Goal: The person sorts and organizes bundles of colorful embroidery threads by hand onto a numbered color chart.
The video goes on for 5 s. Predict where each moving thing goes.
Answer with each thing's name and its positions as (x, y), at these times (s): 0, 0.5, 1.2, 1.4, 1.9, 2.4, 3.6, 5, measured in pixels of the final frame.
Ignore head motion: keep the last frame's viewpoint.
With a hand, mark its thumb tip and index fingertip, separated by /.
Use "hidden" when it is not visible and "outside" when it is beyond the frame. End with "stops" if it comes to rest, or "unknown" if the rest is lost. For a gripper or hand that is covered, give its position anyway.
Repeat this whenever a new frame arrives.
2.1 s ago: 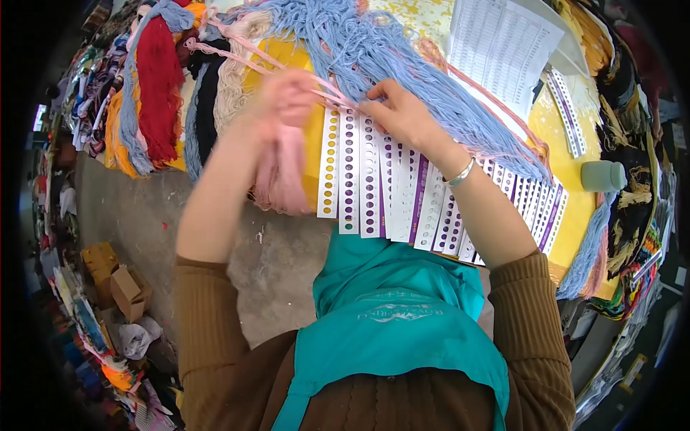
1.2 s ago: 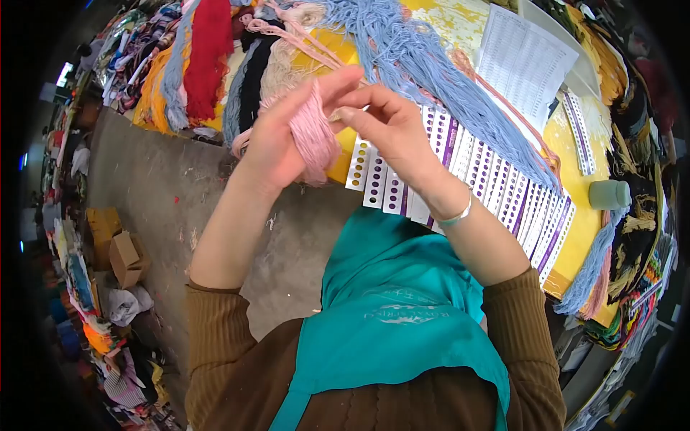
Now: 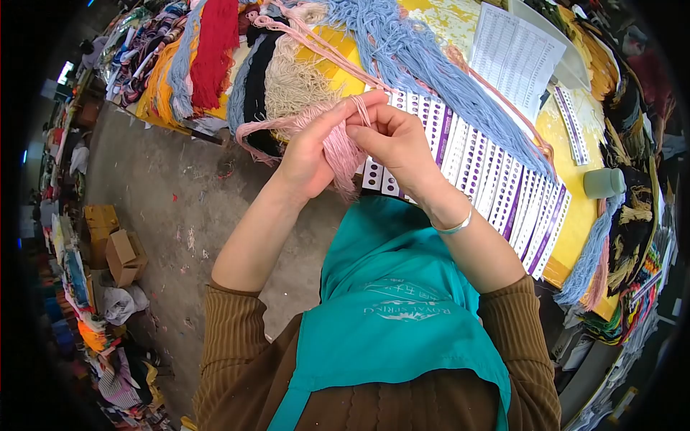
pink thread skein: (339, 149) (332, 147) (313, 135) (309, 132) (296, 132) (224, 166) (375, 81) (377, 85)
pink thread strand: hidden hidden hidden hidden (335, 111) (476, 87) (505, 121) (503, 129)
left hand: (342, 100)/(378, 96) (337, 110)/(365, 103) (339, 119)/(366, 108) (335, 117)/(367, 107) (331, 121)/(341, 98) (151, 148)/(148, 161) (415, 81)/(413, 87) (416, 91)/(416, 95)
right hand: (351, 129)/(350, 130) (368, 118)/(370, 118) (358, 126)/(364, 126) (359, 124)/(361, 126) (350, 126)/(353, 129) (596, 64)/(599, 81) (419, 102)/(418, 82) (424, 94)/(427, 93)

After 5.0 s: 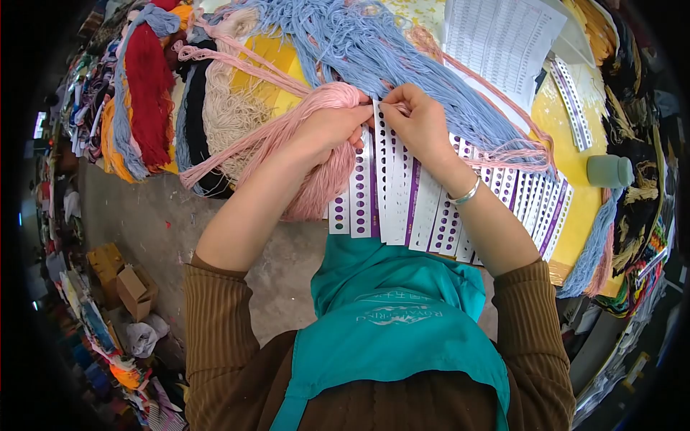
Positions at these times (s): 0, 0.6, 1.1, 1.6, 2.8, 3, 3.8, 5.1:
pink thread skein: (323, 108) (305, 110) (321, 108) (333, 106) (252, 149) (244, 155) (210, 329) (296, 284)
pink thread strand: (491, 159) (490, 156) (492, 156) (489, 154) (259, 87) (259, 87) hidden hidden
white and purple thread card: (392, 172) (391, 177) (392, 178) (393, 178) (383, 210) stops
left hand: (374, 106)/(376, 108) (341, 105)/(345, 111) (372, 112)/(374, 118) (381, 112)/(379, 119) (297, 158)/(300, 157) (289, 156)/(297, 151) (132, 310)/(135, 283) (284, 263)/(323, 233)
right hand: (385, 107)/(389, 104) (380, 113)/(385, 109) (375, 112)/(386, 107) (375, 102)/(383, 101) (383, 165)/(377, 148) (385, 196)/(380, 183) (335, 248)/(305, 217) (305, 274)/(303, 266)

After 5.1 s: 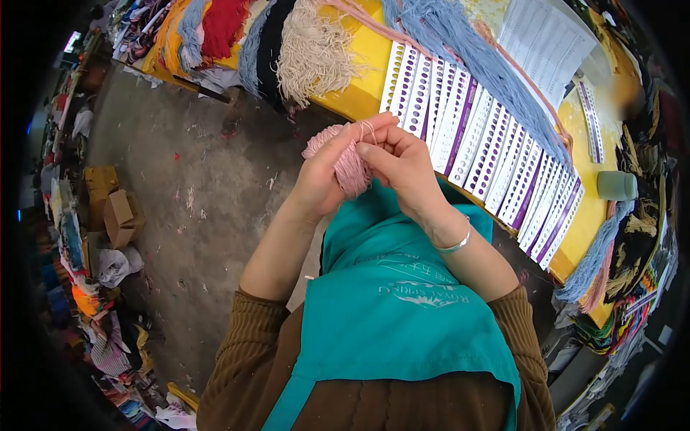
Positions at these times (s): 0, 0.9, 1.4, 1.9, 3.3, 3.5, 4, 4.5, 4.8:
pink thread skein: (345, 162) (329, 147) (326, 145) (325, 144) (260, 159) (233, 178) (170, 132) (406, 35) (409, 34)
pink thread strand: hidden hidden hidden (361, 133) (461, 99) (529, 102) (616, 142) (556, 122) (545, 123)
left hand: (350, 125)/(388, 120) (354, 139)/(371, 122) (350, 143)/(364, 121) (356, 145)/(363, 120) (175, 138)/(173, 153) (140, 169)/(139, 184) (132, 91)/(158, 48) (458, 57)/(461, 55) (458, 52)/(447, 59)
right hand: (362, 148)/(360, 144) (370, 145)/(373, 143) (371, 146)/(374, 145) (367, 148)/(371, 147) (582, 40)/(576, 44) unknown

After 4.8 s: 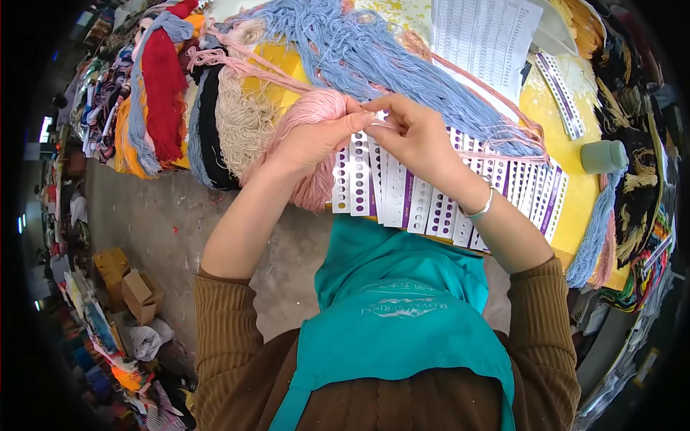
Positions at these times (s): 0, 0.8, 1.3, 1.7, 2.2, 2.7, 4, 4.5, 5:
pink thread skein: (313, 113) (331, 111) (331, 110) (336, 104) (320, 105) (344, 104) (194, 192) (208, 170) (180, 183)
pink thread strand: (491, 156) (496, 153) (498, 153) (498, 152) (494, 146) (496, 145) (266, 81) hidden hidden
white and purple thread card: (403, 183) (399, 165) (395, 167) (397, 168) (393, 172) (393, 171) (389, 193) stops
beige thread bundle: (244, 116) (244, 116) (244, 116) (244, 116) (244, 116) (244, 116) (244, 116) (216, 102) (208, 115)
black thread bundle: (209, 127) (209, 127) (209, 127) (209, 127) (209, 127) (209, 127) (209, 127) (189, 96) (178, 124)
left hand: (370, 112)/(362, 122) (385, 117)/(386, 115) (379, 113)/(381, 108) (382, 110)/(386, 112) (365, 104)/(367, 109) (387, 113)/(387, 119) (178, 154)/(182, 124) (198, 127)/(202, 113) (152, 167)/(157, 154)
right hand: (374, 132)/(370, 111) (397, 101)/(396, 102) (397, 108)/(396, 106) (392, 109)/(394, 108) (384, 112)/(392, 106) (384, 97)/(389, 101) (360, 134)/(357, 121) (333, 138)/(326, 112) (334, 141)/(328, 112)

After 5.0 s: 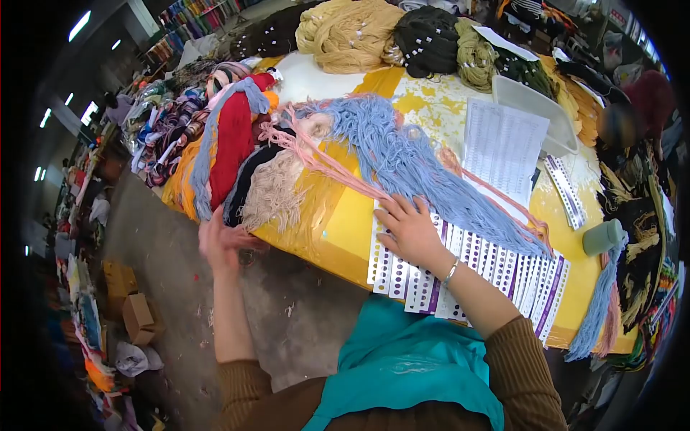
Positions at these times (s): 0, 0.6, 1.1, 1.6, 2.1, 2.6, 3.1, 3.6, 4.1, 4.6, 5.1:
pink thread skein: (239, 239) (310, 306) (339, 323) (329, 302) (324, 300) (324, 299) (325, 300) (341, 312) (342, 313) (327, 311) (261, 305)
pink thread strand: hidden hidden hidden hidden (349, 290) (350, 292) (350, 292) (352, 290) (355, 292) (350, 303) (470, 203)
left hand: (218, 216)/(223, 206) (279, 284)/(294, 267) (330, 304)/(357, 290) (353, 302)/(350, 277) (345, 301)/(344, 277) (347, 297)/(343, 275) (348, 300)/(343, 276) (330, 289)/(347, 273) (334, 294)/(355, 278) (332, 295)/(343, 294) (184, 296)/(182, 309)
right hand: (383, 237)/(382, 214) (365, 270)/(365, 260) (358, 307)/(354, 306) (364, 302)/(363, 303) (365, 300)/(363, 301) (364, 299)/(363, 301) (364, 300)/(363, 301) (355, 301)/(352, 300) (354, 302)/(353, 302) (353, 316)/(352, 317) (598, 132)/(597, 129)

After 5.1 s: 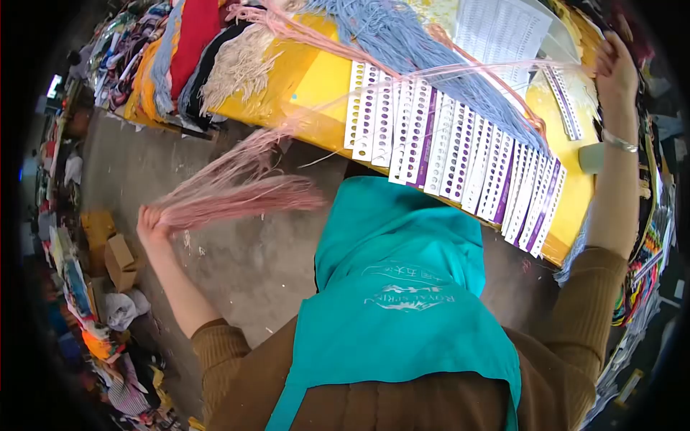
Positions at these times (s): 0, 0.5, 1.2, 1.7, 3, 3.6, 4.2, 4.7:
pink thread skein: (226, 199) (154, 166) (377, 57) (375, 68) (380, 71) (340, 86) (327, 55) (336, 102)
pink thread strand: (464, 71) (568, 120) (516, 112) (510, 118) (510, 117) (398, 61) (379, 52) (379, 52)
left hand: (144, 204)/(143, 220) (144, 105)/(164, 73) (420, 64)/(416, 70) (417, 71)/(416, 78) (425, 76)/(424, 85) (375, 36)/(362, 37) outside/(352, 2) (338, 54)/(377, 61)
right hand: (607, 34)/(606, 32) (604, 49)/(596, 35) (429, 76)/(427, 62) (436, 82)/(436, 82) (424, 76)/(431, 80) (431, 75)/(431, 76) (427, 80)/(427, 73) (379, 70)/(377, 69)

